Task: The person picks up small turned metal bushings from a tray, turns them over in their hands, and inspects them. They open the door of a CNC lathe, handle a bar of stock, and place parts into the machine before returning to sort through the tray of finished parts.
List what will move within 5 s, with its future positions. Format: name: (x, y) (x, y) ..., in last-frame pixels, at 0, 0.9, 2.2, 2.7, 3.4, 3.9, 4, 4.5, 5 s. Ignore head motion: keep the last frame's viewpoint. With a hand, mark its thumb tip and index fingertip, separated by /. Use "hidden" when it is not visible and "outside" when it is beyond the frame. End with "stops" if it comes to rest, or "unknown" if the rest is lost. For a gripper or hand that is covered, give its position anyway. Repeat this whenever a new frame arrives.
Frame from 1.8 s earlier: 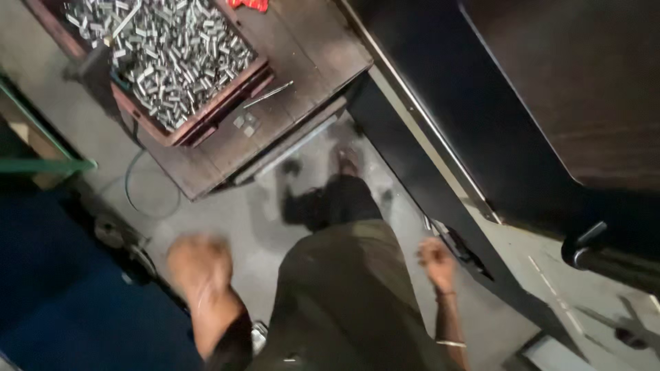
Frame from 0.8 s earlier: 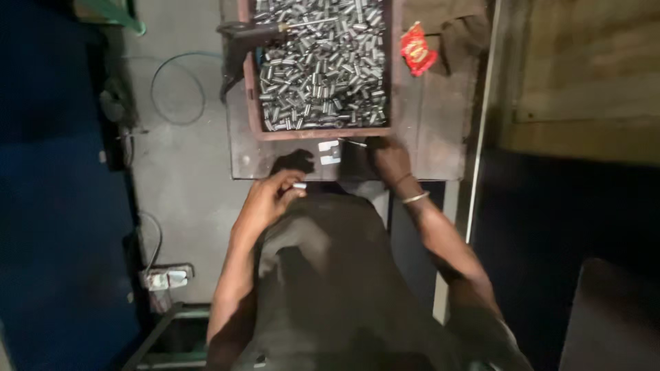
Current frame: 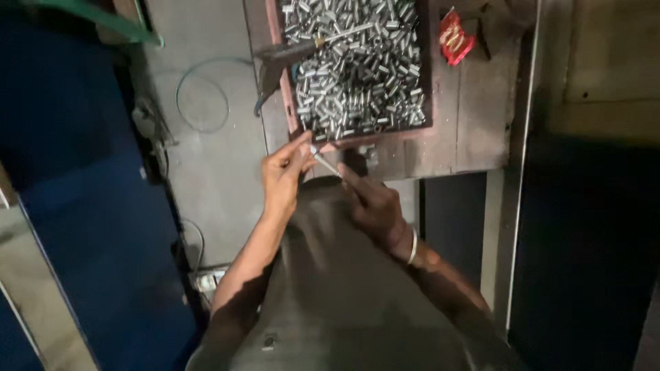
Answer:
thin metal plug gauge: (328, 165) (356, 175) (303, 182) hidden hidden hidden hidden (370, 148) (370, 148)
flat metal snap gauge: (366, 156) (366, 156) (366, 156) (369, 157) (335, 174) (340, 168) (355, 161) (343, 174) (346, 153)
small metal bushing: (312, 150) (227, 119) (270, 141) (286, 157) (325, 177) (305, 153) (287, 152) (334, 172) (333, 162)
left hand: (306, 149)/(309, 135) (231, 121)/(235, 120) (251, 138)/(258, 129) (283, 158)/(288, 151) (325, 188)/(319, 153) (308, 166)/(302, 142) (296, 158)/(293, 143) (330, 175)/(331, 171) (329, 168)/(329, 164)
right hand: (346, 185)/(342, 163) (361, 197)/(357, 185) (322, 194)/(313, 188) (383, 164)/(380, 158) (348, 183)/(343, 160) (353, 178)/(351, 158) (362, 171)/(361, 154) (354, 175)/(352, 164) (359, 146)/(357, 136)

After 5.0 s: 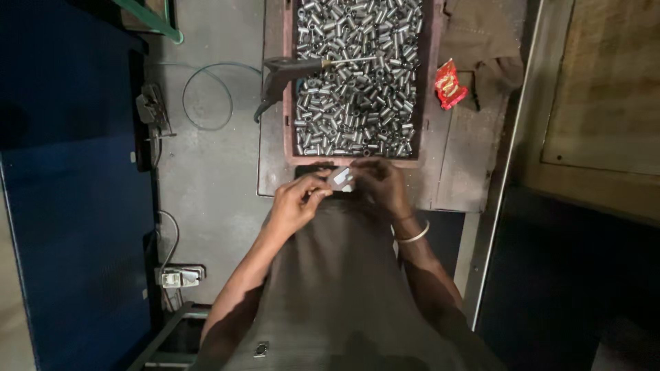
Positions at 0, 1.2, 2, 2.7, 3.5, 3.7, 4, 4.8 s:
small metal bushing: (329, 184) (254, 197) (316, 139) hidden hidden hidden hidden hidden
left hand: (325, 190)/(325, 186) (246, 213)/(242, 186) (321, 151)/(311, 130) (353, 136)/(338, 97) (356, 128)/(347, 85) (356, 128)/(347, 85) (358, 128)/(346, 85) (355, 158)/(356, 141)
right hand: (356, 174)/(356, 164) (349, 134)/(358, 127) (353, 139)/(360, 130) (350, 124)/(382, 91) (356, 113)/(385, 75) (367, 96)/(391, 67) (379, 52)/(388, 35) (361, 154)/(373, 136)

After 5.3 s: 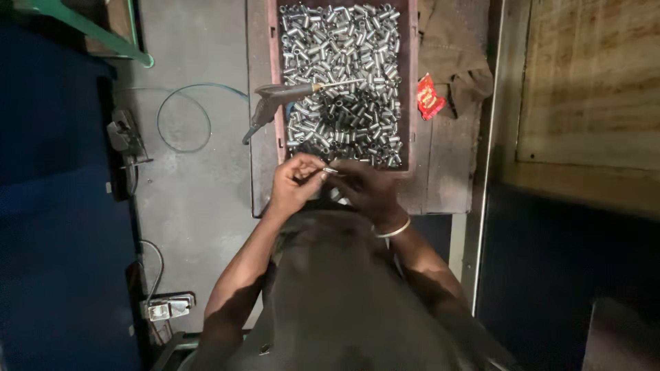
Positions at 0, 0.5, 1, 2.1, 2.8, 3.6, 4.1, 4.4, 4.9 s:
flat metal snap gauge: (338, 196) hidden hidden (333, 205) (334, 200) (336, 216) (361, 243) (363, 250) (364, 251)
small metal bushing: (330, 171) (313, 191) (303, 181) (309, 184) (312, 195) (318, 212) (315, 216) (317, 218) (317, 229)
left hand: (323, 177)/(322, 166) (315, 194)/(319, 180) (309, 186)/(306, 175) (309, 187)/(308, 177) (308, 196)/(316, 187) (307, 210)/(319, 201) (303, 215)/(319, 207) (300, 220)/(318, 211) (309, 223)/(319, 218)
right hand: (332, 183)/(338, 165) (331, 200)/(332, 186) (339, 200)/(336, 195) (343, 212)/(341, 200) (332, 210)/(340, 191) (342, 225)/(356, 212) (340, 237)/(346, 222) (341, 236)/(348, 225) (346, 247)/(357, 234)

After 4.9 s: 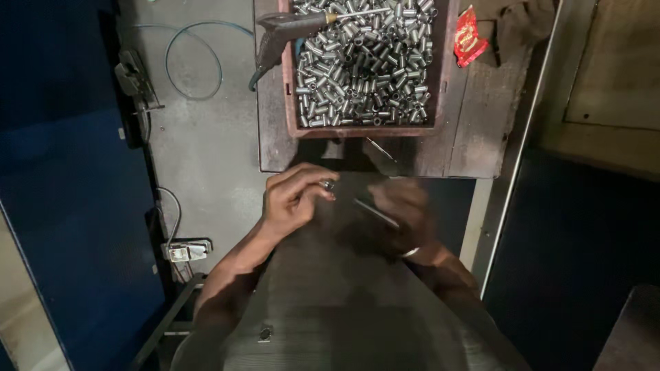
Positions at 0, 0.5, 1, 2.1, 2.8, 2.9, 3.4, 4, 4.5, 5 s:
flat metal snap gauge: (376, 213) (387, 199) (347, 156) (346, 139) stops
small metal bushing: (328, 185) (325, 191) (314, 225) (351, 98) hidden hidden hidden hidden hidden hidden
left hand: (319, 179)/(330, 174) (315, 186)/(327, 180) (314, 229)/(325, 211) (355, 108)/(356, 92) (350, 77)/(356, 57) (346, 74)/(351, 55) (345, 74)/(342, 56) (358, 91)/(358, 56) (361, 91)/(366, 53) (358, 88)/(362, 42)
right hand: (358, 207)/(371, 195) (373, 196)/(385, 183) (347, 165)/(352, 151) (359, 142)/(356, 123) (363, 71)/(363, 62) (363, 71)/(363, 62) (360, 72)/(361, 62) (353, 92)/(359, 71) (353, 91)/(356, 76) (357, 92)/(355, 80)

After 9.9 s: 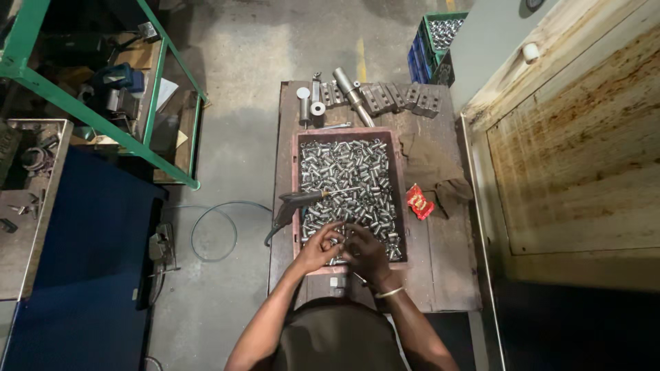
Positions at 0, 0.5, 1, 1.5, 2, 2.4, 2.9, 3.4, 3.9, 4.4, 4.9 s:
right hand: (343, 251)/(349, 242) (342, 251)/(344, 236) (344, 250)/(340, 235) (340, 251)/(340, 234) (328, 261)/(335, 244) (338, 249)/(340, 235) (332, 255)/(332, 233) (334, 254)/(338, 236) (334, 256)/(333, 235) (332, 254)/(334, 229) (337, 252)/(340, 226)

